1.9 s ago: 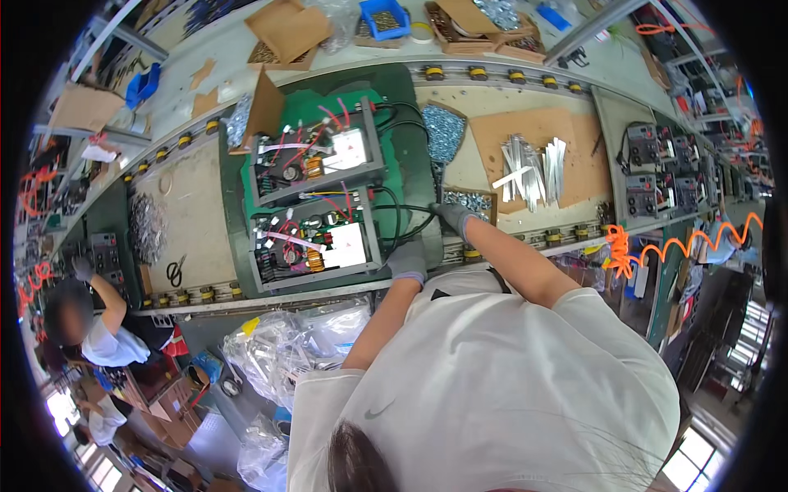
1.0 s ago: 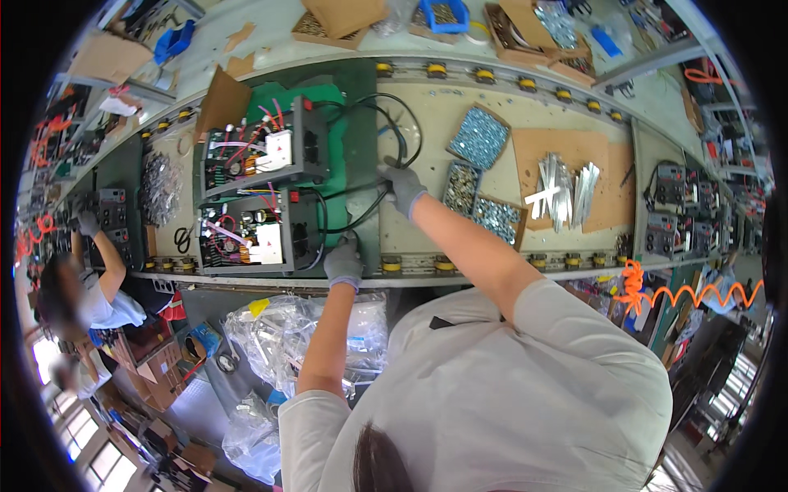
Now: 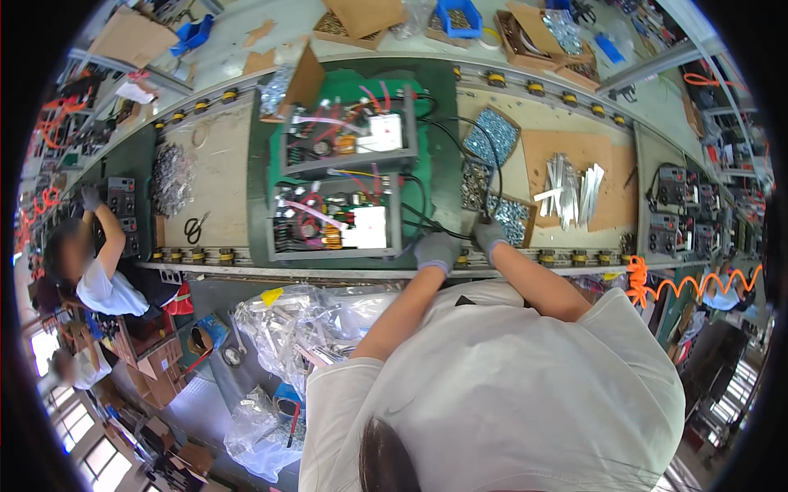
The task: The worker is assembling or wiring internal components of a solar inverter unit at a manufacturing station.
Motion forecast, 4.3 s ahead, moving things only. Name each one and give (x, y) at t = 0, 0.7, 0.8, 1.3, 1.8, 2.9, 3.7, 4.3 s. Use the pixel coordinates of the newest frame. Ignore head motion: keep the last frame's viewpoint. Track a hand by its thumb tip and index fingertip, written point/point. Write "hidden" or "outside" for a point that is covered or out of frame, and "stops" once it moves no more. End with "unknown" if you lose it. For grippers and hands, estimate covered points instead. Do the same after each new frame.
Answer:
green conveyor pallet: (355, 166) (398, 163) stops
open inverter unit: (335, 218) (409, 226) (404, 219) stops
open inverter unit: (348, 133) (419, 145) (416, 139) stops
black power cables: (478, 178) (514, 196) stops
cardboard box of bagged washers: (287, 90) (340, 90) (351, 88) (332, 88) (284, 69) (277, 41) stops
left hand: (453, 243)/(447, 246) (310, 123)/(295, 115) (331, 116)/(315, 105) (313, 124)/(309, 118) (272, 97)/(267, 99) (302, 86)/(279, 69) (254, 294)/(224, 293) (421, 149)/(374, 119)
right hand: (474, 225)/(479, 222) (475, 118)/(480, 104) (420, 91)/(429, 78) (362, 92)/(362, 91) (298, 42)/(306, 41) (564, 141)/(562, 135) (535, 24)/(541, 22) (602, 19)/(594, 16)

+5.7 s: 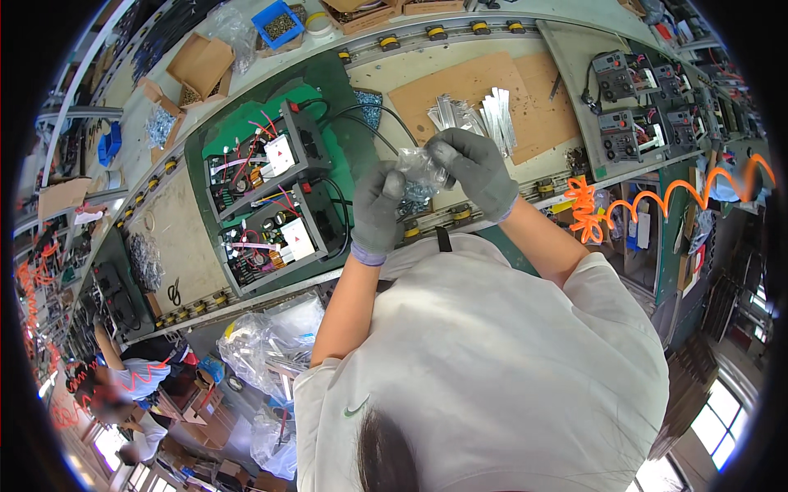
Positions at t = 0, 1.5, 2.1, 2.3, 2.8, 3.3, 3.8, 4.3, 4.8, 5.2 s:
green conveyor pallet: (281, 175) (281, 175) (281, 175) (281, 175) (281, 175) (281, 175) (281, 175) (285, 186) (306, 179) (356, 158)
open inverter unit: (281, 240) (281, 240) (281, 240) (281, 240) (281, 240) (281, 240) (281, 240) (279, 241) (292, 235) (369, 206)
open inverter unit: (265, 164) (265, 164) (265, 164) (265, 164) (265, 164) (265, 164) (265, 164) (264, 163) (275, 157) (353, 125)
black power cables: (376, 138) (376, 138) (376, 138) (376, 138) (376, 138) (376, 138) (376, 138) (378, 141) (393, 142) (478, 130)
small clear bag of washers: (419, 176) (418, 233) (419, 216) (428, 213) (413, 208) (431, 207) (413, 78) (409, 67) (409, 67) hidden
left hand: (402, 177)/(410, 168) (415, 217)/(422, 216) (414, 206)/(414, 202) (432, 212)/(427, 205) (421, 220)/(420, 219) (415, 211)/(416, 211) (442, 223)/(441, 220) (383, 254)/(373, 230) (414, 251)/(404, 217) (484, 258)/(490, 239)
right hand: (433, 151)/(426, 144) (425, 215)/(423, 214) (414, 198)/(414, 199) (425, 194)/(429, 198) (434, 200)/(438, 200) (437, 195)/(440, 197) (421, 73)/(427, 76) (386, 129)/(383, 123) (423, 210)/(418, 178) (491, 170)/(520, 156)

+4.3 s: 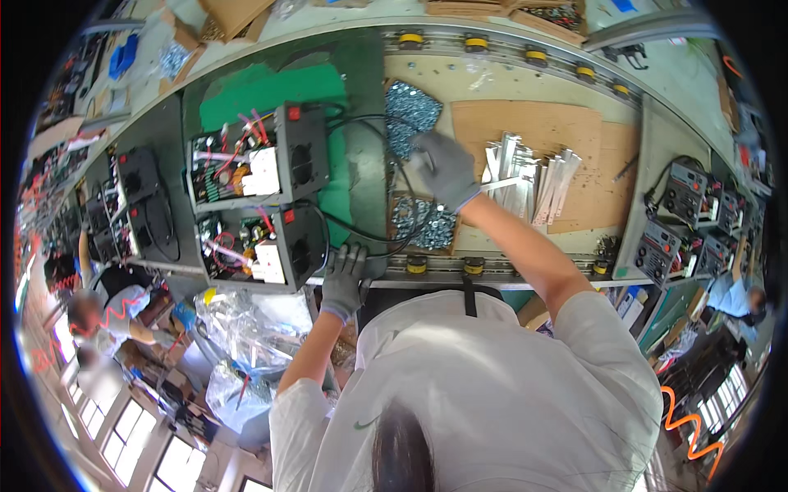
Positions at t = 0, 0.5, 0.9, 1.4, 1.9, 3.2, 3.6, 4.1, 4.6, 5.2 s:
green conveyor pallet: (286, 166) (280, 198) (351, 195) (391, 220) stops
open inverter unit: (261, 246) (268, 257) (361, 259) (403, 276) stops
open inverter unit: (259, 157) (268, 166) (373, 156) (414, 207) stops
black power cables: (396, 182) (407, 189) (521, 209) (529, 255) stops
red wires with white connectors: hidden hidden (336, 232) (336, 232) (358, 217) (340, 268) (339, 266) (336, 262) (337, 263) (325, 252)
white ribbon cable: (227, 252) (227, 252) (227, 252) (227, 252) (336, 242) (341, 260) (340, 257) (339, 251) (341, 253) (327, 254)
left hand: (368, 277)/(365, 250) (400, 286)/(401, 248) (460, 340)/(476, 318) (371, 242)/(365, 219) (355, 246)/(347, 225) (353, 297)/(352, 290) (353, 291)/(346, 281) (350, 285)/(345, 273) (353, 287)/(347, 269) (314, 266)/(321, 251)
right hand: (414, 159)/(413, 147) (424, 252)/(432, 214) (514, 235)/(551, 230) (521, 260)/(548, 259) (382, 249)/(383, 227) (355, 234)/(366, 212) (367, 238)/(367, 224) (370, 234)/(369, 223) (368, 238)/(371, 228) (339, 271)/(343, 258)

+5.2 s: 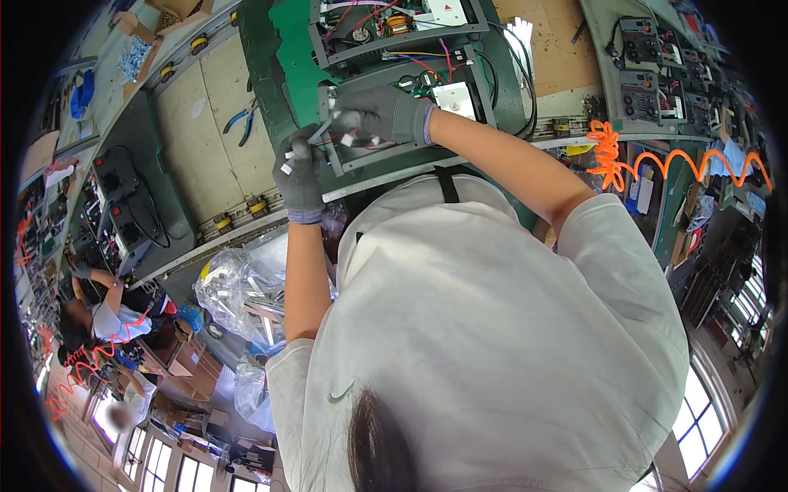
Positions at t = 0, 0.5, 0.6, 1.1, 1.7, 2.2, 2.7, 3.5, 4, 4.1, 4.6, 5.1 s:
red wires with white connectors: (318, 145) (337, 139) (321, 136) (323, 142) (327, 142) (325, 139) (331, 135) (334, 117) stops
white ribbon cable: (320, 132) (330, 129) (322, 124) (321, 129) (326, 126) (321, 125) (324, 113) (322, 114) (323, 113) (324, 113) (323, 112) (312, 126)
left hand: (309, 141)/(313, 135) (337, 134)/(330, 125) (311, 128)/(308, 121) (293, 135)/(299, 131) (303, 133)/(311, 129) (297, 130)/(307, 126) (334, 124)/(321, 111) (304, 124)/(304, 115) (306, 122)/(301, 108) (310, 122)/(303, 107) (316, 121)/(309, 104) (314, 110)/(312, 103)
right hand: (336, 126)/(337, 124) (357, 122)/(348, 117) (362, 119)/(354, 110) (355, 110)/(341, 109) (356, 110)/(351, 108) (354, 117)/(342, 112) (340, 139)/(334, 121) (344, 99)/(345, 91) (344, 93)/(347, 92) (342, 94)/(345, 93) (332, 94)/(335, 93) (339, 97)/(334, 94)

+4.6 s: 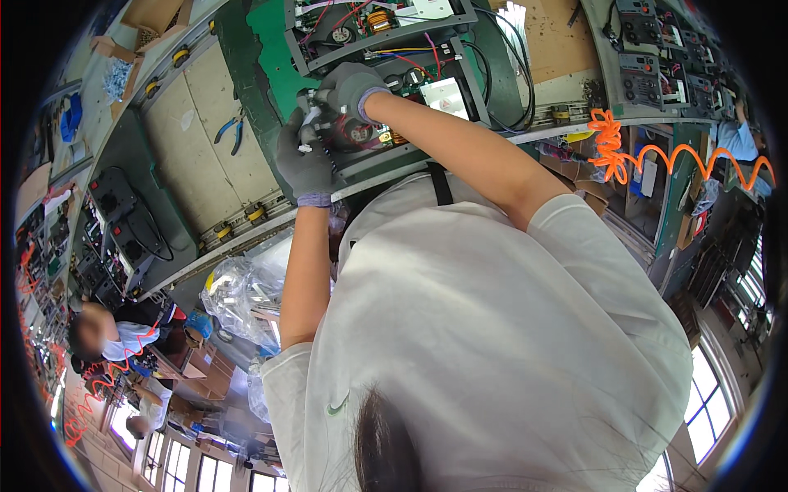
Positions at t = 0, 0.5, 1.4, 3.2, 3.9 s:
red wires with white connectors: (323, 121) (318, 120) (323, 118) (334, 112) (338, 106)
white ribbon cable: (310, 118) (299, 137) (313, 122) (311, 129) (319, 154)
left hand: (305, 128)/(296, 111) (299, 120)/(298, 112) (304, 131)/(302, 121) (297, 142)/(295, 130) (329, 145)/(321, 129)
right hand: (319, 97)/(323, 95) (325, 103)/(320, 99) (332, 99)/(327, 92) (351, 117)/(350, 101) (334, 148)/(329, 135)

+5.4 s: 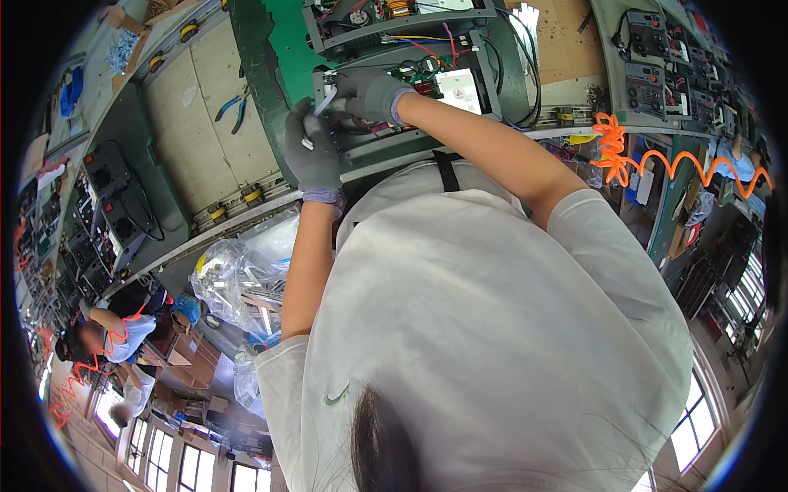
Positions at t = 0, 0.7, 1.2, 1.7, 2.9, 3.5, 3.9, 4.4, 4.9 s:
white ribbon cable: (324, 103) (381, 95) hidden hidden hidden hidden hidden hidden hidden
left hand: (306, 118)/(306, 104) (377, 100)/(370, 90) (372, 103)/(365, 96) (362, 109)/(350, 104) (342, 119)/(329, 114) (340, 123)/(331, 116) (343, 119)/(328, 119) (337, 123)/(331, 113) (337, 124)/(320, 120)
right hand: (330, 110)/(337, 106) (403, 84)/(399, 73) (380, 154)/(382, 140) (429, 102)/(428, 89) (407, 125)/(404, 112) (405, 123)/(400, 110) (404, 120)/(402, 108) (402, 123)/(398, 110) (398, 126)/(392, 111)

